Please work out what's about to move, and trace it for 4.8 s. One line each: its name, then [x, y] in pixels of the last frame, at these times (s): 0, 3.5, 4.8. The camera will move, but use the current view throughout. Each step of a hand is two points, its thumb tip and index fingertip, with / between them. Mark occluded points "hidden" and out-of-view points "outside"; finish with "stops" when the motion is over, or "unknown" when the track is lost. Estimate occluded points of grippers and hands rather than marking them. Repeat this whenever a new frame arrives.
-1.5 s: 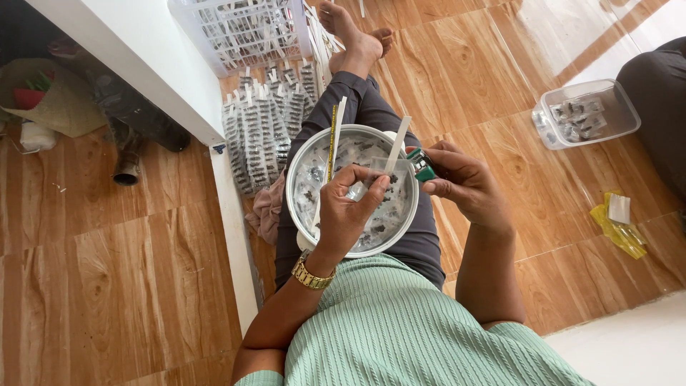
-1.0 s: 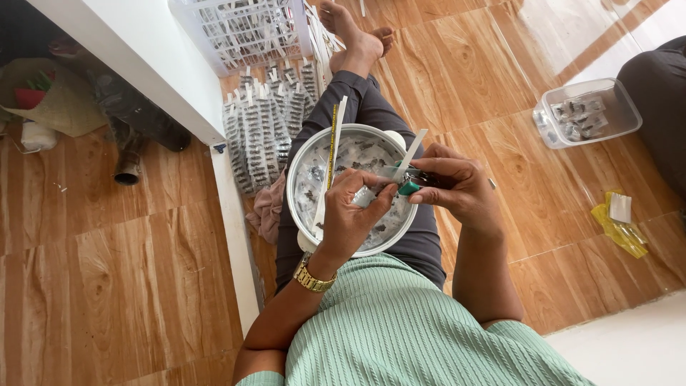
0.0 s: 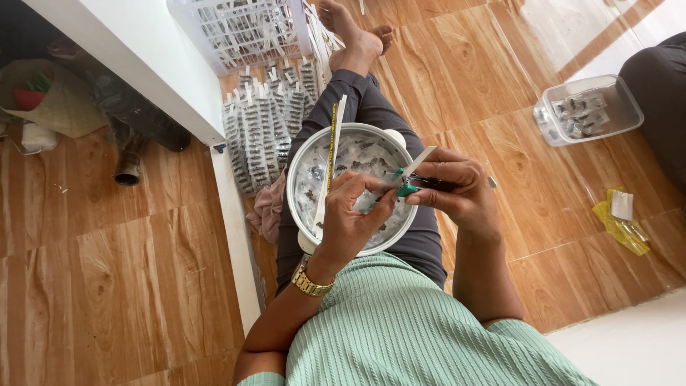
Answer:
small green stapler: [418, 183] [673, 212] [375, 172]
white card strip with stapled clear sachets: [386, 184] [398, 47] [350, 150]
left hand: [396, 195]/[390, 188] outside [334, 193]/[334, 178]
right hand: [402, 201]/[409, 184] [656, 176]/outside [347, 165]/[361, 171]

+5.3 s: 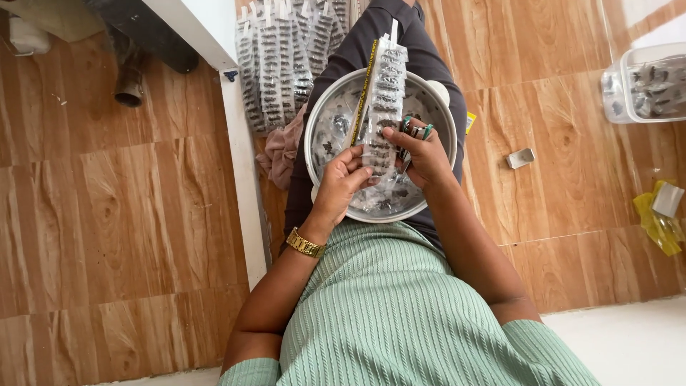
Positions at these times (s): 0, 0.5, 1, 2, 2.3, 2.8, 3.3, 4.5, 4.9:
small green stapler: [413, 137] [413, 142] [416, 146] [411, 157] [419, 145] [426, 146] [417, 156] [441, 137] [430, 153]
white card strip with stapled clear sachets: [385, 107] [382, 109] [384, 109] [374, 128] [380, 128] [389, 135] [381, 134] [397, 137] [379, 152]
left hand: [374, 168]/[372, 144] [374, 160]/[373, 147] [378, 164]/[376, 151] [370, 151]/[369, 142] [376, 157]/[376, 146] [370, 163]/[378, 138] [376, 151]/[377, 128] [388, 164]/[391, 148] [381, 150]/[381, 124]
right hand: [380, 127]/[395, 138] [388, 139]/[391, 134] [385, 153]/[395, 149] [386, 174]/[388, 158] [394, 152]/[394, 145] [392, 152]/[409, 156] [383, 165]/[398, 162] [404, 137]/[414, 138] [384, 155]/[396, 156]

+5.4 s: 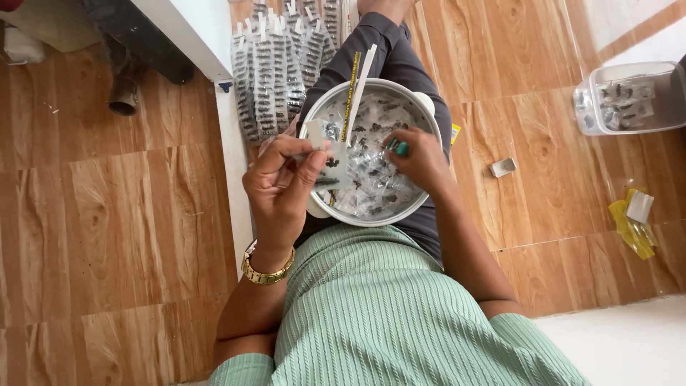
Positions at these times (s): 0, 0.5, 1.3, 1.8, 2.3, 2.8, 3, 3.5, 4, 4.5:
small green stapler: [398, 147] [380, 156] [456, 131] [449, 154] [459, 157] [475, 156] [493, 151] [484, 151] stops
white card strip with stapled clear sachets: [328, 166] [324, 161] [335, 165] [380, 146] [408, 144] [406, 142] [410, 139] [419, 142] stops
small clear sachet of peppercorns: hidden [365, 165] [396, 145] [404, 135] [410, 153] [411, 150] [420, 141] [424, 141] stops
left hand: [320, 154]/[317, 150] [321, 149]/[321, 146] [329, 147]/[348, 140] [393, 144]/[395, 141] [412, 156]/[405, 160] [420, 153]/[422, 151] [430, 154]/[430, 129] [429, 156]/[418, 107] [418, 131]/[420, 148] [427, 141]/[423, 147]
right hand: [385, 161]/[385, 148] [372, 162]/[378, 155] [408, 137]/[414, 130] [406, 142]/[416, 139] [414, 157]/[420, 147] [418, 153]/[430, 144] [435, 138]/[446, 137] [434, 132]/[446, 136] [433, 129]/[442, 133] [434, 128]/[444, 130]

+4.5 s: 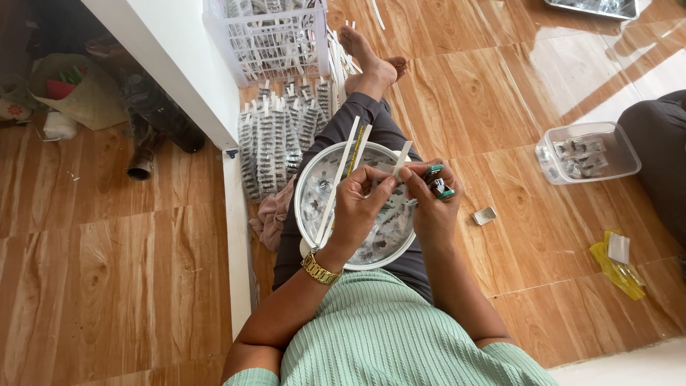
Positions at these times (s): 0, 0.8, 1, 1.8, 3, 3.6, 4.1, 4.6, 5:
small green stapler: [437, 183] [441, 176] [440, 176] [440, 179] [446, 170] [435, 174] [434, 172] [420, 194] [420, 196]
white card strip with stapled clear sachets: [392, 180] [391, 182] [391, 182] [392, 180] [392, 185] [383, 183] [385, 186] [395, 194] [394, 197]
left hand: [393, 179]/[391, 184] [394, 176]/[391, 183] [395, 179]/[390, 186] [392, 178]/[385, 187] [395, 185]/[386, 193] [388, 184]/[383, 192] [387, 189]/[379, 194] [400, 201]/[391, 203] [401, 204]/[392, 205]
right hand: [399, 169]/[408, 172] [407, 171]/[409, 171] [406, 172]/[409, 171] [449, 157]/[423, 156] [414, 180]/[419, 174] [441, 190]/[431, 172] [436, 191]/[433, 169] [417, 206]/[415, 185] [415, 210]/[414, 195]

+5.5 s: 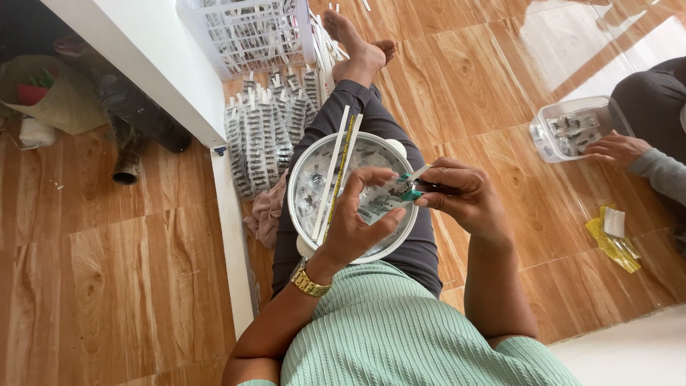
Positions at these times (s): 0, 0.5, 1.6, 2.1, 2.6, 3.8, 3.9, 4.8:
small green stapler: [417, 188] [391, 179] [370, 216] [433, 163] [437, 152] [440, 169] [440, 170] [458, 169]
white card strip with stapled clear sachets: [386, 199] [367, 186] [321, 176] [394, 174] [386, 172] [388, 175] [388, 175] [393, 180]
small clear sachet of peppercorns: hidden hidden [348, 208] [401, 167] [404, 172] [392, 173] [392, 174] [400, 176]
left hand: [404, 211]/[388, 177] [378, 181]/[367, 153] [323, 175]/[308, 155] [408, 194]/[398, 158] [402, 177]/[399, 168] [398, 185]/[384, 158] [397, 184]/[382, 158] [407, 183]/[400, 192]
right hand: [412, 202]/[413, 186] [382, 188]/[383, 171] [376, 223]/[377, 218] [409, 171]/[419, 179] [409, 157]/[412, 162] [392, 175]/[404, 175] [390, 173]/[403, 175] [403, 171]/[421, 179]

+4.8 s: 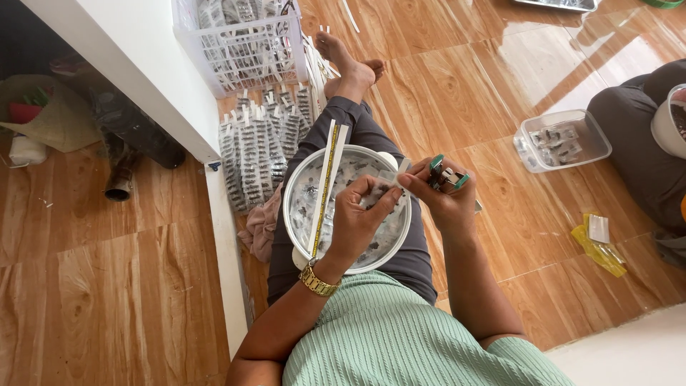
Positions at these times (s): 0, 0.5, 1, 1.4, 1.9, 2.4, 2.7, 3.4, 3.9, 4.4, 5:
small green stapler: [447, 176] [446, 179] [445, 175] [436, 162] [435, 174] [426, 180] [425, 184] [420, 195] [419, 196] [415, 197] [410, 189]
white card strip with stapled clear sachets: [386, 188] [388, 189] [390, 189] [386, 188] [388, 189] [387, 190] [389, 193] [385, 202] [385, 203] [382, 202] [375, 196]
left hand: [400, 190]/[393, 199] [390, 185]/[388, 203] [403, 193]/[398, 201] [397, 192]/[393, 197] [398, 192]/[393, 196] [400, 193]/[393, 197] [402, 195]/[396, 197] [406, 202]/[396, 205] [406, 205]/[394, 208] [406, 209]/[388, 169] [399, 203]/[371, 156]
right hand: [395, 179]/[412, 187] [396, 179]/[412, 187] [396, 180]/[412, 186] [417, 173]/[417, 174] [446, 188]/[430, 164] [433, 194]/[425, 168] [428, 199]/[423, 177] [411, 211]/[411, 187] [410, 212]/[412, 196] [404, 212]/[407, 195] [399, 199]/[404, 187]

